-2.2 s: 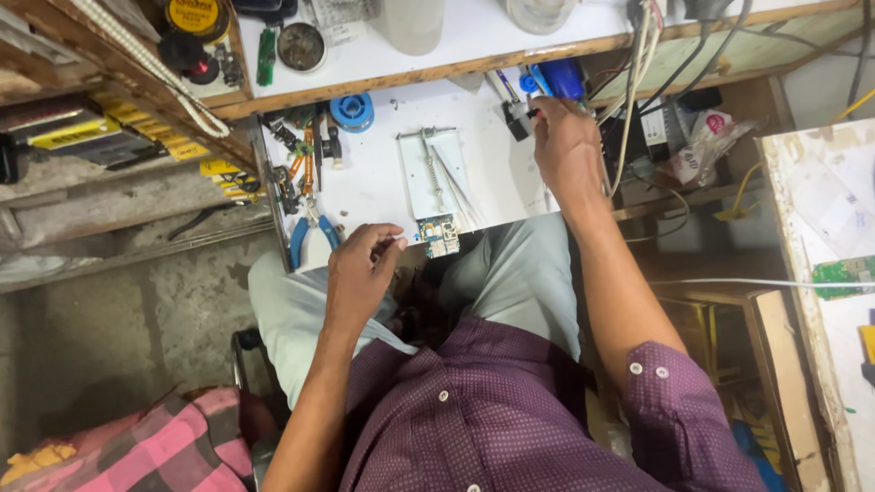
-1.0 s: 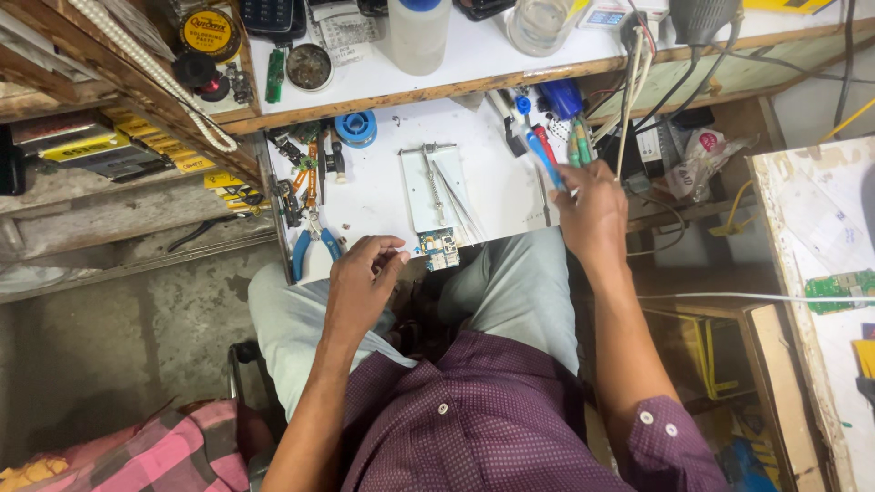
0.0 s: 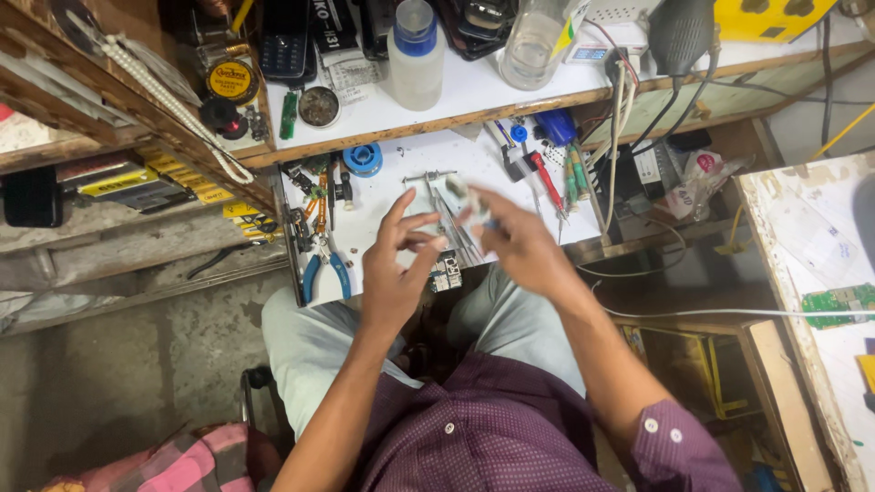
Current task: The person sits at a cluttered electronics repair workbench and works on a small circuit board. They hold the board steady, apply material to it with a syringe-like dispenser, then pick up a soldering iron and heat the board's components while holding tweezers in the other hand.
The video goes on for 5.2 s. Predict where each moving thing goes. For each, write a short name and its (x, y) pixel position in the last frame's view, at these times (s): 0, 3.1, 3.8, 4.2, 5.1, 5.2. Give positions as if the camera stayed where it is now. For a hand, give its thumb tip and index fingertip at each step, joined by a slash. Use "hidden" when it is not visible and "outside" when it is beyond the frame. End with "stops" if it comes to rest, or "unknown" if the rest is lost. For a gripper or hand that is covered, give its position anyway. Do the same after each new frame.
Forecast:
blue and white toothbrush: (476, 208) hidden (447, 306) (437, 314) (451, 311) (453, 304)
left hand: (440, 242)/(412, 192) (391, 298)/(397, 310) (391, 284)/(396, 299) (390, 282)/(394, 296) (394, 287)/(399, 302) (398, 290)/(400, 307)
right hand: (472, 231)/(464, 179) (453, 136)/(451, 137) (435, 293)/(437, 273) (423, 297)/(424, 278) (439, 301)/(436, 283) (440, 297)/(441, 278)

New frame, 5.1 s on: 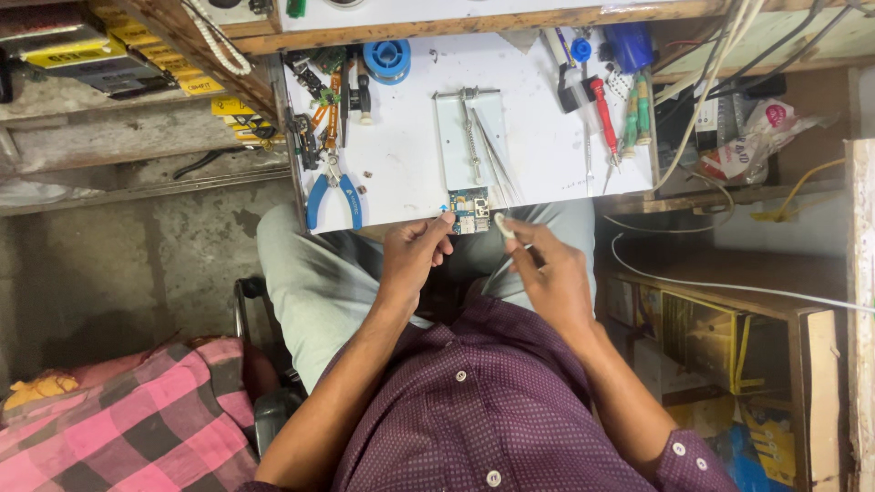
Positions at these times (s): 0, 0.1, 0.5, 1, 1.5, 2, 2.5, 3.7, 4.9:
blue and white toothbrush: (522, 257) (527, 249) (491, 265) (530, 276) (548, 240) (542, 245) (524, 272) (483, 292) (477, 287)
right hand: (509, 244)/(508, 220) (512, 239)/(514, 215) (477, 257)/(477, 240) (499, 259)/(487, 241) (507, 238)/(492, 222) (500, 245)/(488, 229) (493, 257)/(486, 239) (474, 263)/(478, 232) (468, 254)/(469, 226)

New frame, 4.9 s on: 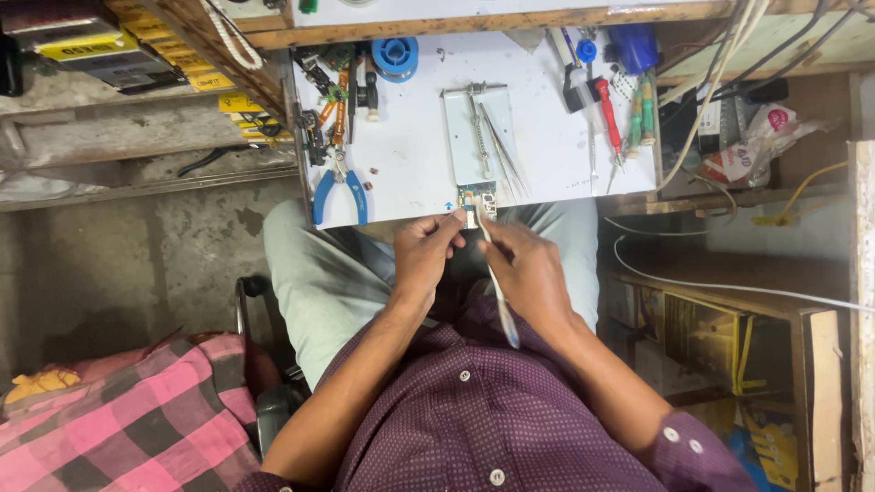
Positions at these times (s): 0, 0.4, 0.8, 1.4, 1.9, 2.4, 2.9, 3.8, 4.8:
blue and white toothbrush: (494, 276) (545, 235) (550, 230) (556, 228) (534, 256) (527, 252) (523, 253) (522, 261) (569, 88)
left hand: (461, 213)/(463, 233) (459, 214)/(459, 237) (463, 215)/(465, 235) (462, 214)/(464, 231) (463, 211)/(465, 230) (464, 210)/(466, 229) (461, 206)/(463, 228) (458, 203)/(463, 221) (447, 227)/(451, 218)
right hand: (484, 244)/(486, 216) (529, 230)/(517, 198) (531, 232)/(495, 208) (530, 231)/(501, 206) (512, 244)/(503, 212) (503, 238)/(500, 205) (506, 243)/(506, 209) (491, 252)/(486, 229) (551, 88)/(544, 59)

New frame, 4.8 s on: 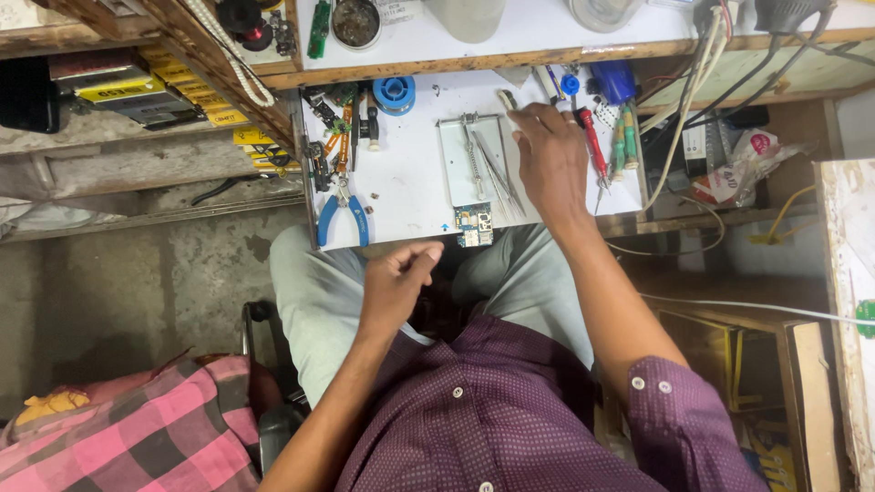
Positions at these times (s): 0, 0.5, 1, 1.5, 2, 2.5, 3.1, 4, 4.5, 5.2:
syringe dispenser with label: (558, 104) (558, 104) (564, 89) (598, 83) (572, 210) (567, 202) (591, 203) (576, 215) stops
left hand: (436, 253)/(440, 245) (427, 193)/(429, 185) (426, 250)/(430, 239) (452, 238)/(456, 227) (523, 200)/(522, 184) (507, 189)/(516, 193) (533, 209)/(539, 212) (469, 239)/(462, 204) (468, 232)/(466, 211) (468, 233)/(466, 214)
right hand: (521, 136)/(513, 113) (570, 170)/(574, 160) (574, 109)/(566, 85) (608, 73)/(606, 67) (601, 213)/(594, 205) (605, 203)/(619, 152) (593, 200)/(699, 181) (568, 213)/(666, 200) (568, 217)/(661, 201) (564, 214)/(651, 198)

